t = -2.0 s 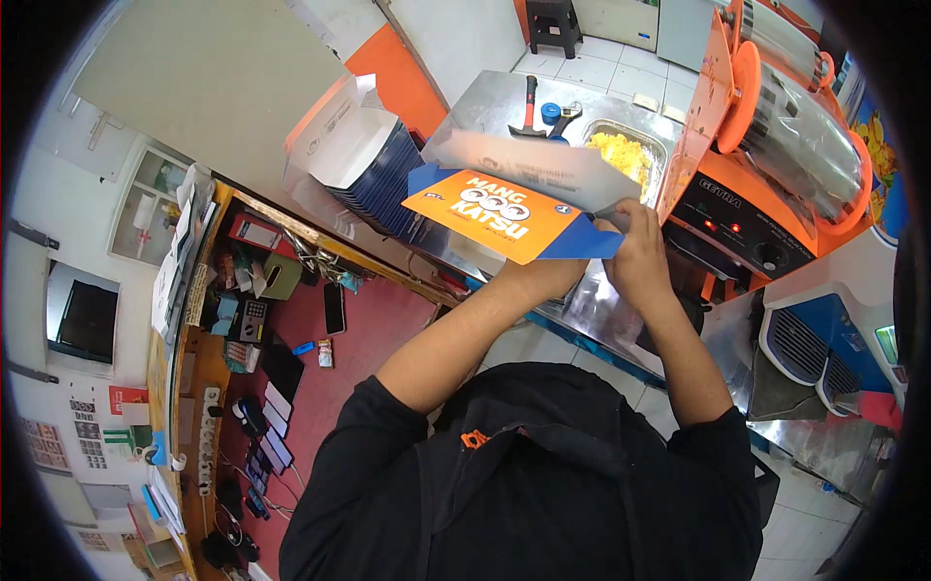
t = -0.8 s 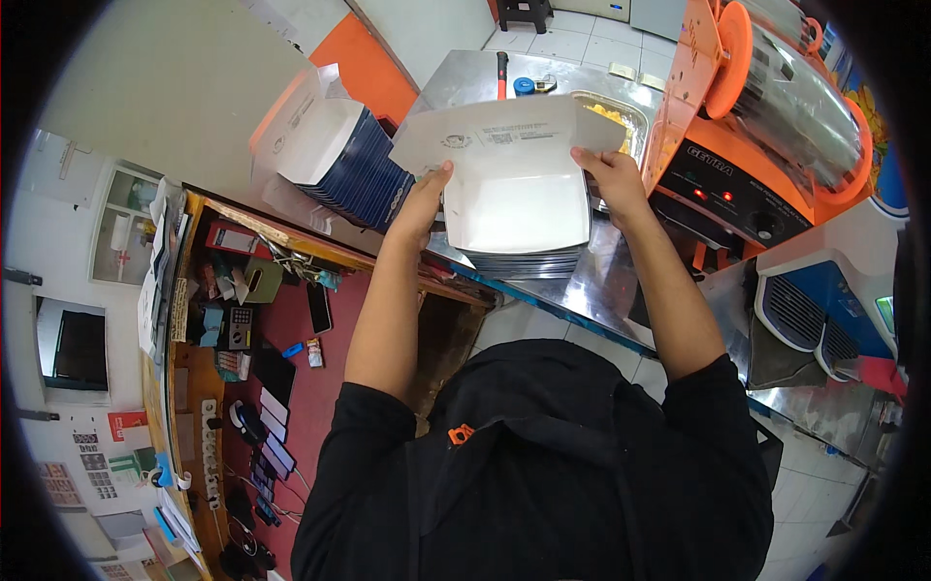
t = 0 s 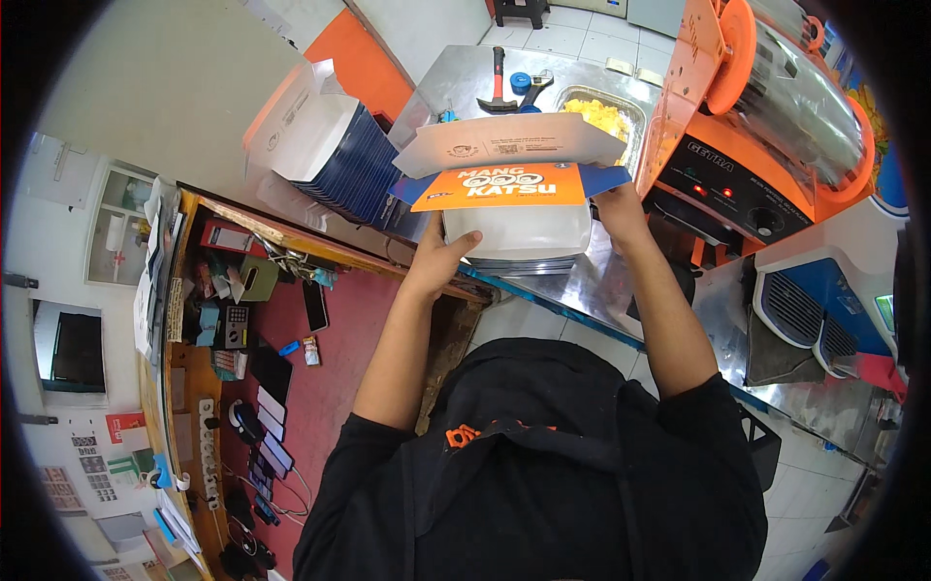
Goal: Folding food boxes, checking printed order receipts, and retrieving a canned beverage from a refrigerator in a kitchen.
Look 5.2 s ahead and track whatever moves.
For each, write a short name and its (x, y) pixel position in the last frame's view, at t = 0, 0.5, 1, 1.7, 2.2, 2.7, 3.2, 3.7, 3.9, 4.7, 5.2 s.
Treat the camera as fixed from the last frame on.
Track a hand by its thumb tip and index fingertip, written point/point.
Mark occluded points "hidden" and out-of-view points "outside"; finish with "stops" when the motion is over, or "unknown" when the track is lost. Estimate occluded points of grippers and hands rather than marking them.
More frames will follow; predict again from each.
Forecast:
orange, blue and white cardboard food box: (514, 211) (499, 215) (512, 199) (436, 222) stops
printed ShopeeFood order receipt: hidden hidden hidden (235, 418) (235, 418) (237, 414) (240, 406) (231, 451) (225, 443) (203, 446) (212, 470)
left hand: (480, 235)/(457, 201) (471, 240)/(456, 203) (465, 241)/(463, 196) (410, 404)/(424, 396) (334, 494)/(335, 498) (331, 474)/(320, 476) stops
right hand: (581, 179)/(579, 171) (534, 240)/(515, 216) (524, 128)/(519, 102) (450, 383)/(445, 375) (347, 403)/(350, 391) (253, 417)/(252, 401) (242, 402)/(236, 388) (249, 444)/(244, 437) (243, 436)/(237, 430) (207, 435)/(206, 431) (230, 461)/(224, 456)

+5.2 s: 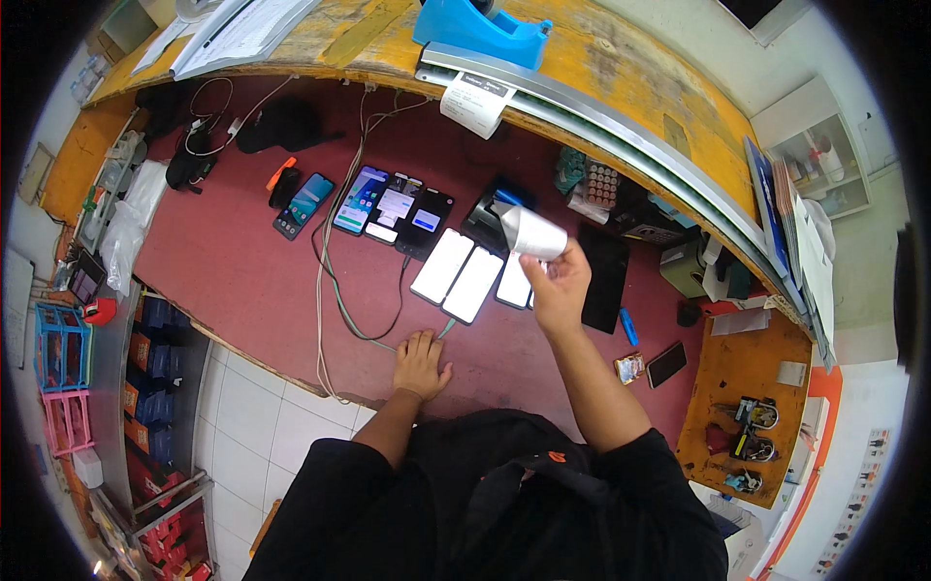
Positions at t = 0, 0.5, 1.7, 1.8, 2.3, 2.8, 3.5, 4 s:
printed ShopeeFood order receipt: (531, 232) (524, 276) (545, 351) (543, 404) (595, 411) (556, 459) (562, 473) (511, 469)
left hand: (450, 367)/(439, 340) (450, 366)/(440, 339) (448, 362)/(438, 335) (451, 363)/(440, 334) (537, 417)/(535, 408) (547, 416)/(539, 407) (552, 437)/(539, 425) (513, 425)/(507, 417)
right hand: (524, 258)/(535, 244) (520, 320)/(523, 303) (567, 403)/(564, 399) (565, 402)/(562, 398) (656, 368)/(670, 362) (597, 413)/(618, 382) (562, 428)/(560, 429) (611, 446)/(606, 418)

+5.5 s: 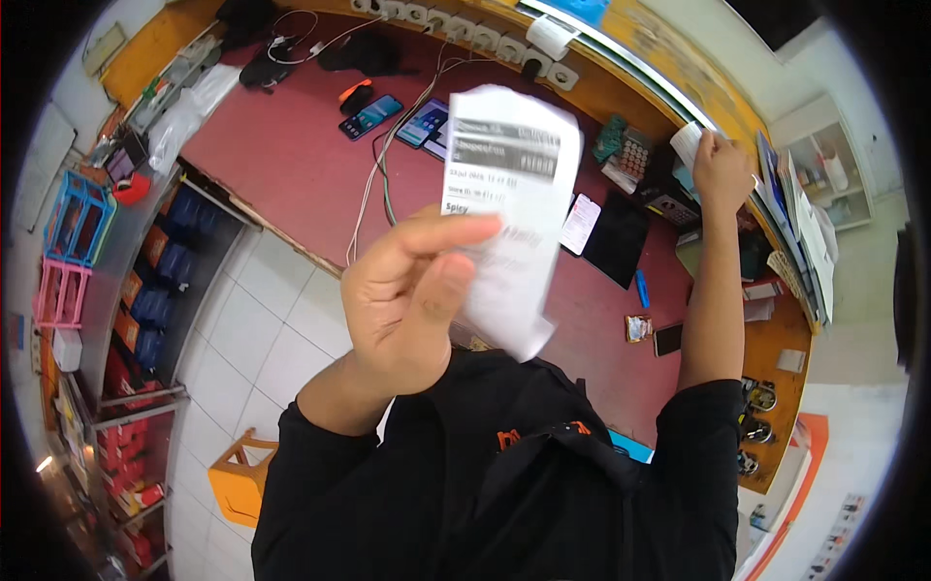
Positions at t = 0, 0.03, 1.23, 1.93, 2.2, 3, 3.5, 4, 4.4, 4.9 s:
printed ShopeeFood order receipt: (506, 218) (504, 217) (674, 442) (583, 555) (173, 561) hidden hidden hidden hidden hidden
left hand: (442, 275)/(452, 191) (444, 282)/(461, 190) outside/(585, 284) outside/(438, 417) unknown
right hand: (705, 132)/(712, 135) (699, 128)/(705, 129) (615, 175)/(629, 141) (553, 349)/(556, 325) (454, 324)/(444, 303) (284, 81)/(289, 85) (146, 312)/(145, 309) (121, 427)/(118, 428) (116, 504)/(116, 506) unknown

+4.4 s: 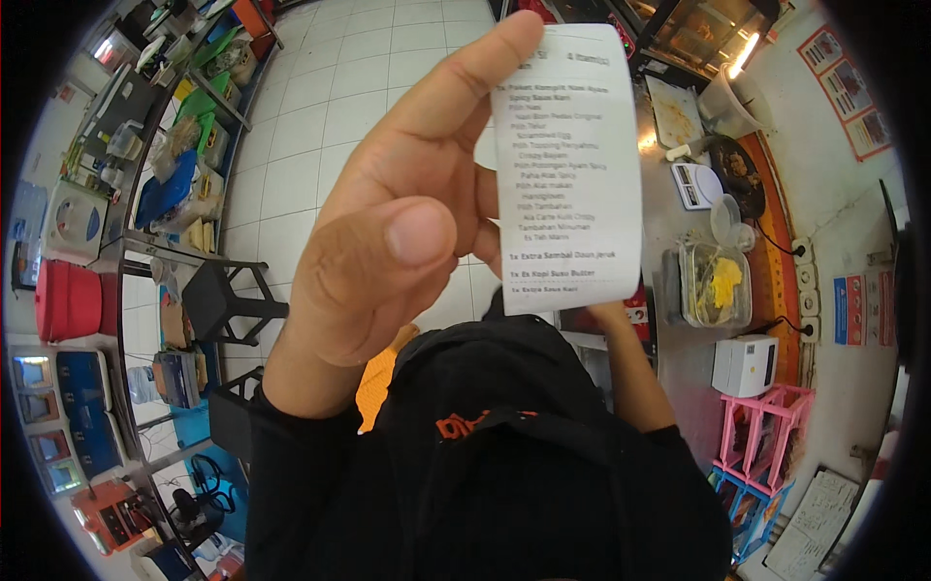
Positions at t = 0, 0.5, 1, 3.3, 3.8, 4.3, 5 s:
printed ShopeeFood order receipt: (567, 171) outside outside hidden hidden hidden hidden
left hand: (390, 262)/(495, 53) outside outside (327, 10)/(321, 19) outside outside outside
right hand: (570, 266)/(570, 251) outside outside outside outside outside outside/(234, 0)

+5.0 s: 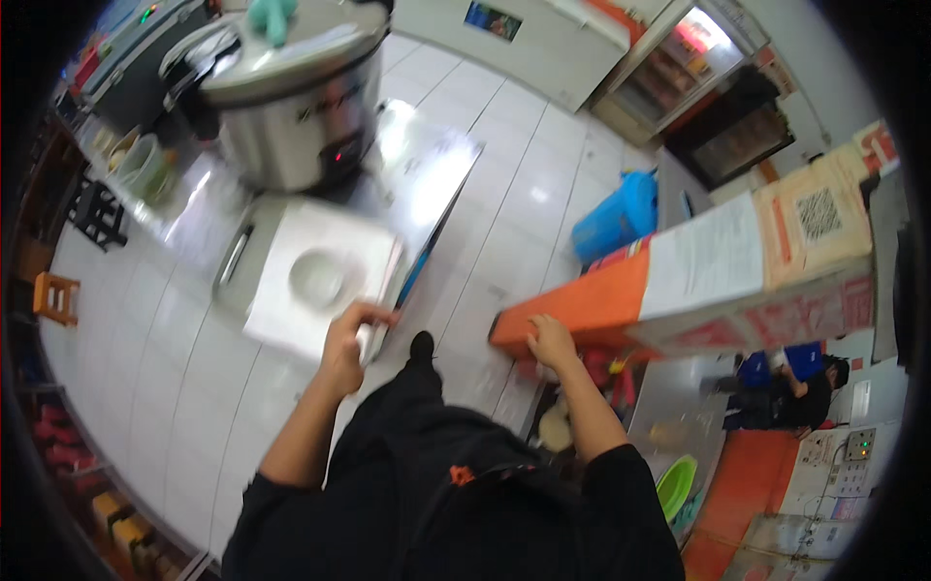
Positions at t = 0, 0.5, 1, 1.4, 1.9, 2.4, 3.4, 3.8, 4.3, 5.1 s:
left hand: (346, 345)/(387, 318) (460, 152)/(468, 168) (475, 77)/(478, 99) (399, 100)/(414, 111) (423, 40)/(419, 46) (354, 15)/(354, 22) outside outside outside outside
right hand: (529, 336)/(531, 318) (554, 237)/(554, 234) (541, 141)/(538, 139) (512, 90)/(510, 89) (514, 84)/(513, 86) outside outside outside outside outside

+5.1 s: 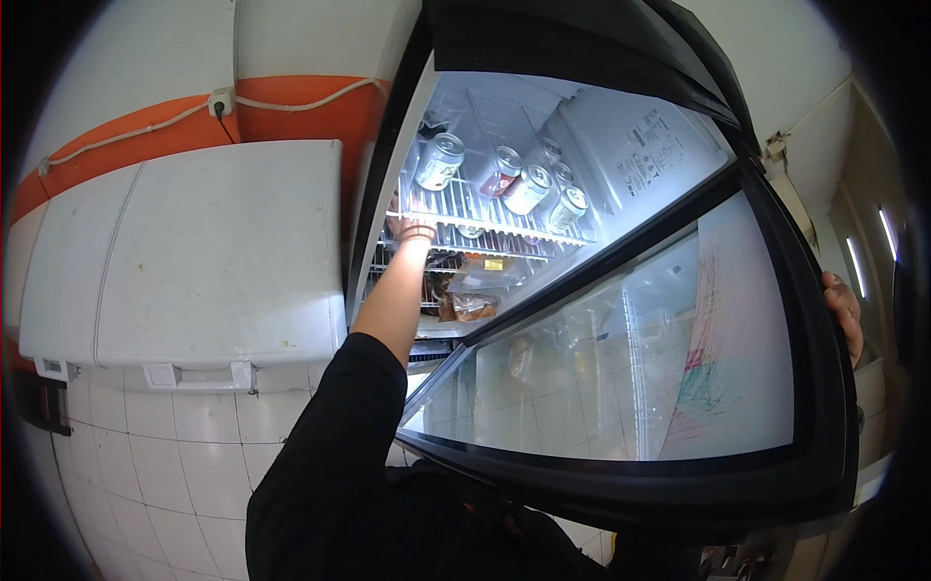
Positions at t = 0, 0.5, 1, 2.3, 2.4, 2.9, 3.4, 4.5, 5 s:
black-framed glass refrigerator door: (633, 356) (625, 350) (546, 235) (590, 213) stops
beverage can with cream and orange label: hidden (436, 240) (256, 303) (627, 315) (631, 320) (629, 342) (635, 345) (622, 349) (636, 345)
left hand: (428, 200)/(406, 189) (443, 249)/(434, 227) (265, 299)/(227, 281) (558, 354)/(551, 313) (568, 344)/(562, 291) (604, 285)/(620, 235) (567, 286)/(583, 250) (578, 240)/(601, 206) (574, 242)/(600, 204)
right hand: (816, 357)/(843, 320) (855, 296)/(841, 278) (610, 183)/(698, 64) (638, 304)/(619, 295) (641, 311)/(621, 300) (642, 332)/(624, 330) (652, 338)/(634, 336) (630, 344)/(618, 343) (639, 345)/(643, 345)

